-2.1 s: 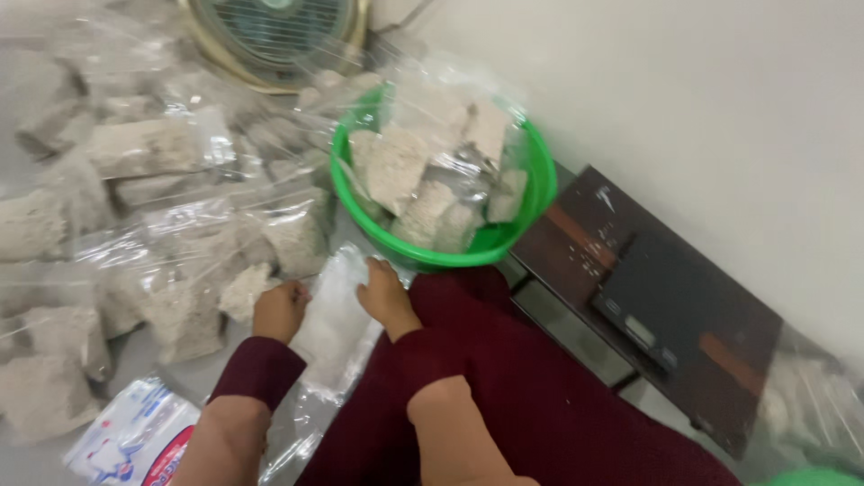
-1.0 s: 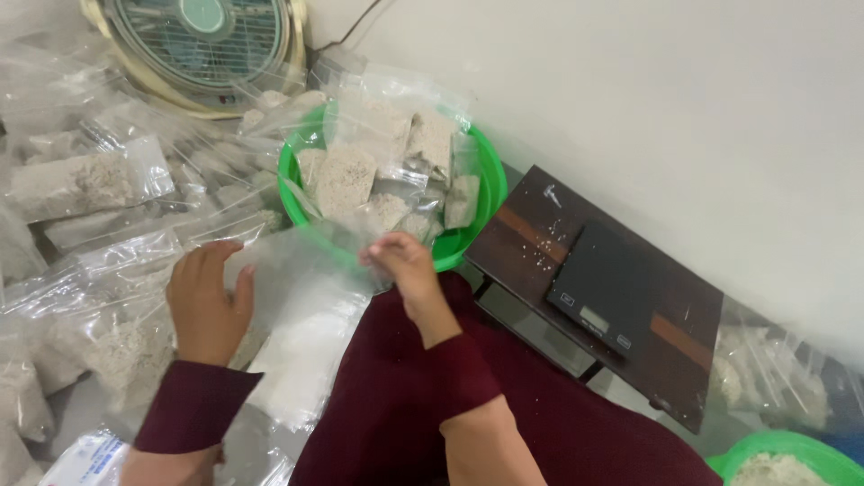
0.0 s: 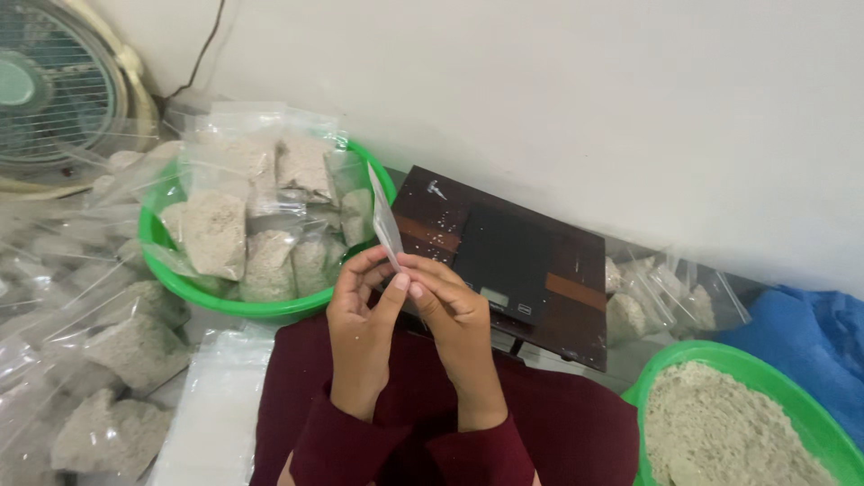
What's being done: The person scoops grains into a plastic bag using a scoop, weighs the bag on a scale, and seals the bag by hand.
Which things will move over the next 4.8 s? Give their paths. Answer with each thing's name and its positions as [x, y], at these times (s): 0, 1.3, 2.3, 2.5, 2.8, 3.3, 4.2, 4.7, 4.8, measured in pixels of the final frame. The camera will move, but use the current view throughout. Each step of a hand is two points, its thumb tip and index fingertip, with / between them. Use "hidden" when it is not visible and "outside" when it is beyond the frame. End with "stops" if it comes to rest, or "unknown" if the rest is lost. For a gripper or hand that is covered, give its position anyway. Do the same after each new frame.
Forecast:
clear zip plastic bag: [385, 227] [417, 243] [446, 251] [448, 257] [451, 258] [458, 266] [470, 270] [474, 291] [479, 284]
left hand: [402, 277]/[388, 253] [446, 279]/[443, 269] [462, 295]/[486, 243] [522, 349]/[504, 246] [508, 312]/[488, 239] [503, 316]/[483, 229] [508, 303]/[477, 238] [508, 310]/[490, 258] [521, 318]/[491, 248]
right hand: [412, 288]/[397, 272] [458, 287]/[452, 259] [505, 274]/[501, 256] [514, 285]/[495, 286] [505, 279]/[502, 256] [515, 287]/[514, 298] [493, 303]/[480, 299] [523, 299]/[518, 279] [528, 287]/[524, 270]

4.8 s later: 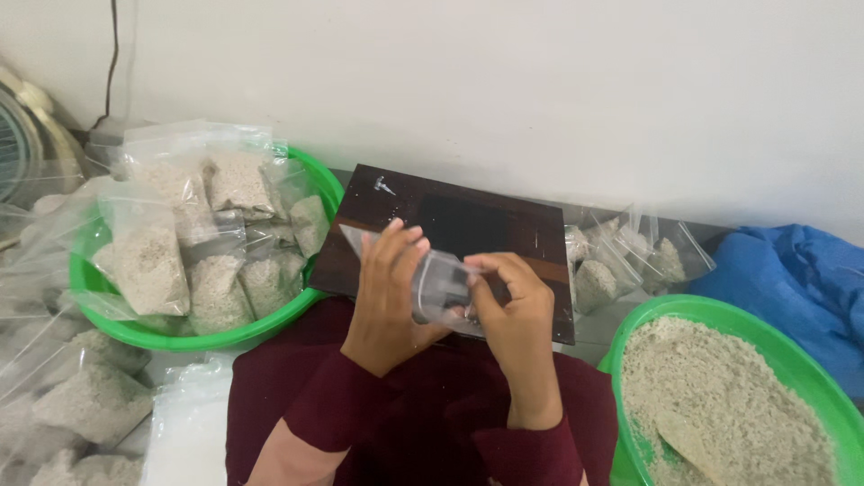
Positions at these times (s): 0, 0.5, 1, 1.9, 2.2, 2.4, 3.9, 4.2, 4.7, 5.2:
clear zip plastic bag: [425, 281] [540, 261] [719, 375] [669, 351] [678, 359] [687, 372] [695, 404] [696, 398] [703, 385] [703, 387]
pale wooden scoop: [686, 444] [686, 444] [686, 444] [686, 421] [776, 442] [695, 417] [756, 434] [781, 433] [698, 445] [753, 412]
left hand: [469, 310]/[424, 244] [565, 295]/[526, 205] [740, 418]/[719, 321] [697, 391]/[647, 312] [702, 399]/[661, 319] [708, 410]/[675, 329] [692, 441]/[691, 372] [692, 435]/[687, 365] [711, 421]/[692, 344] [704, 424]/[689, 354]
right hand: [472, 277]/[463, 261] [582, 266]/[579, 249] [767, 385]/[765, 378] [707, 452]/[704, 457] [778, 470]/[780, 473] [719, 456]/[709, 462] [769, 482]/[784, 471] [786, 477]/[777, 482] [701, 470]/[699, 478] [761, 458]/[756, 463]

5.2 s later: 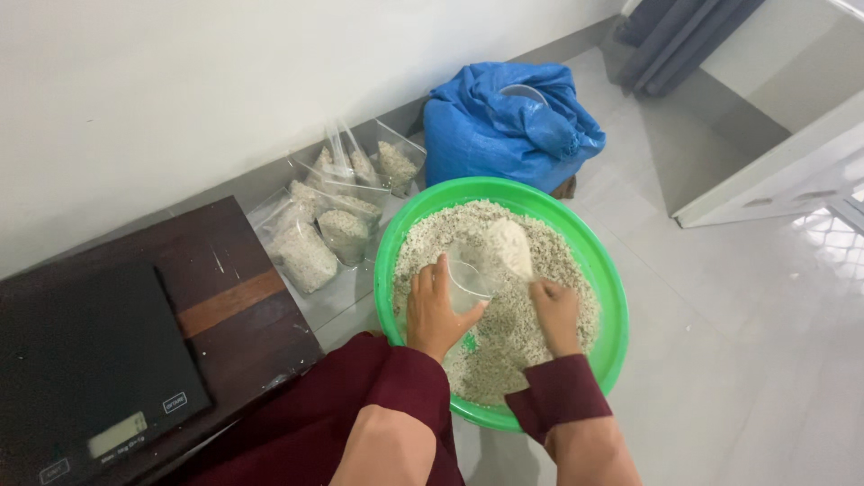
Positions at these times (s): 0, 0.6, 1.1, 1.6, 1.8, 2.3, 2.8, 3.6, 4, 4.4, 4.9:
clear zip plastic bag: [467, 275] [470, 282] [460, 272] [459, 271] [460, 277] [466, 277] [459, 274] [445, 268] [462, 272] stops
pale wooden scoop: [513, 255] [519, 265] [518, 328] [485, 292] [500, 259] [513, 257] [532, 273] [466, 332] [508, 255] [512, 252] [517, 260]
left hand: [483, 306]/[443, 255] [483, 313]/[448, 260] [477, 299]/[432, 249] [478, 299]/[433, 251] [477, 303]/[437, 253] [479, 307]/[442, 258] [475, 304]/[435, 256] [473, 290]/[417, 249] [478, 303]/[437, 254] stops
right hand: [533, 289]/[531, 298] [543, 300]/[544, 286] [547, 325]/[548, 337] [497, 296]/[497, 308] [519, 286]/[516, 294] [540, 295]/[543, 282] [548, 305]/[552, 309] [479, 321]/[479, 330] [525, 284]/[527, 281] [530, 286]/[534, 280] [538, 293]/[543, 284]

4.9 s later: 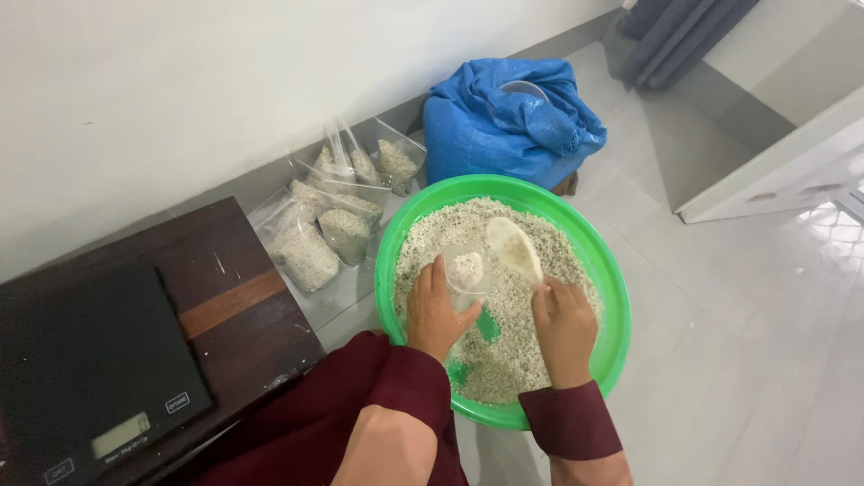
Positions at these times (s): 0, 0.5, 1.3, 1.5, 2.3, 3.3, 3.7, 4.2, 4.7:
clear zip plastic bag: [466, 271] [462, 267] [465, 269] [467, 269] [462, 288] [484, 265] [481, 264] [498, 272] [498, 257]
pale wooden scoop: [518, 255] [516, 252] [513, 246] [506, 257] hidden [479, 337] stops
left hand: [479, 304]/[441, 255] [479, 298]/[437, 250] [480, 302]/[441, 255] [479, 303]/[441, 256] [493, 312]/[440, 258] [492, 304]/[447, 267] [488, 304]/[451, 273] [481, 299]/[459, 271] [449, 285]/[450, 280]
right hand: [539, 288]/[544, 280] [485, 314]/[488, 324] [531, 280]/[536, 271] [530, 291]/[533, 281] [446, 331]/[458, 290] [453, 305]/[471, 275] [450, 302]/[466, 265] [458, 301]/[480, 269] [472, 291]/[485, 263]

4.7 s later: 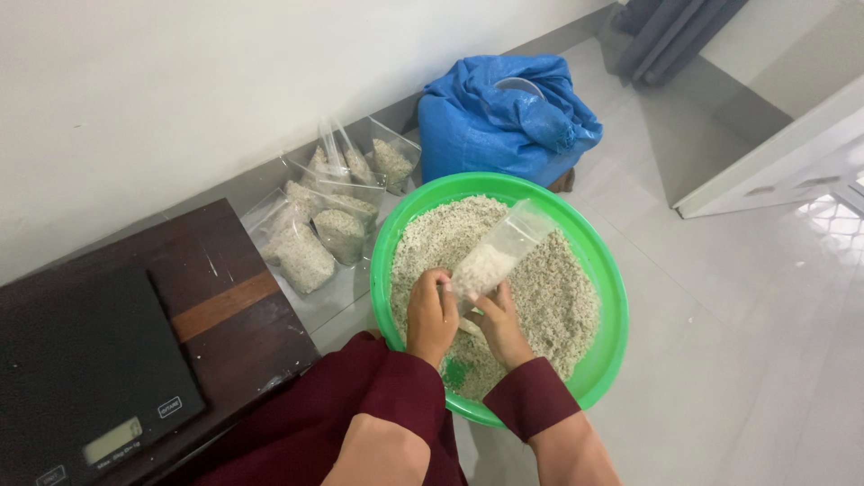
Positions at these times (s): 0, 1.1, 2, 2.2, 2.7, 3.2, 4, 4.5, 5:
clear zip plastic bag: [494, 257] [479, 257] [354, 216] [194, 247] [83, 300] [73, 312] [78, 317] [77, 316] [143, 277]
left hand: [445, 285]/[447, 280] [457, 284]/[444, 255] [324, 269]/[303, 228] [165, 302]/[138, 258] [35, 354]/[14, 314] [53, 359]/[5, 320] [20, 368]/outside [31, 366]/outside [134, 312]/[67, 277]
right hand: [469, 291]/[482, 263] [456, 297]/[477, 259] [337, 271]/[355, 221] [201, 308]/[216, 243] [83, 355]/[113, 283] [90, 360]/[123, 283] [118, 335]/[147, 264] [119, 337]/[141, 269] [192, 290]/[192, 246]

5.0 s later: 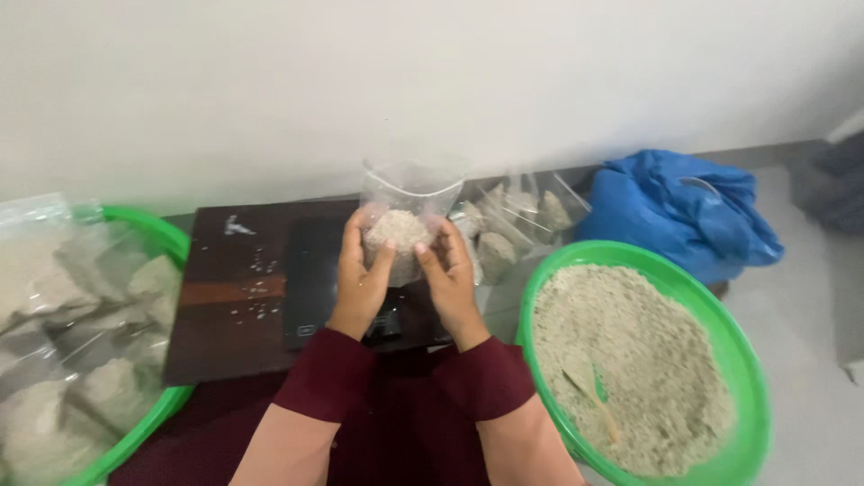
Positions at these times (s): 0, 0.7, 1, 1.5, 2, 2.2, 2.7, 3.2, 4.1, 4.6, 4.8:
clear zip plastic bag: [404, 224] [588, 301] [569, 312] [587, 319] [603, 332] [606, 333] [594, 324] [594, 326] [607, 339] [637, 327] [637, 327]
pale wooden scoop: [589, 387] [589, 387] [570, 380] [607, 316] [678, 314] [670, 322] [598, 356] [685, 314] hidden hidden hidden
left hand: [394, 244]/[371, 206] [600, 323]/[569, 288] [586, 331]/[543, 291] [596, 339]/[562, 283] [597, 356]/[577, 302] [598, 358]/[581, 303] [597, 343]/[568, 288] [594, 349]/[571, 297] [618, 361]/[584, 311] [615, 333]/[584, 320] [617, 332]/[590, 320]
right hand: [424, 246]/[434, 216] [610, 346]/[617, 316] [580, 421]/[586, 417] [617, 353]/[616, 346] [696, 358]/[694, 342] [691, 359]/[689, 345] [617, 375]/[614, 384] [700, 350]/[701, 340] [580, 366]/[582, 342] [601, 351]/[598, 334] [600, 356]/[606, 332]

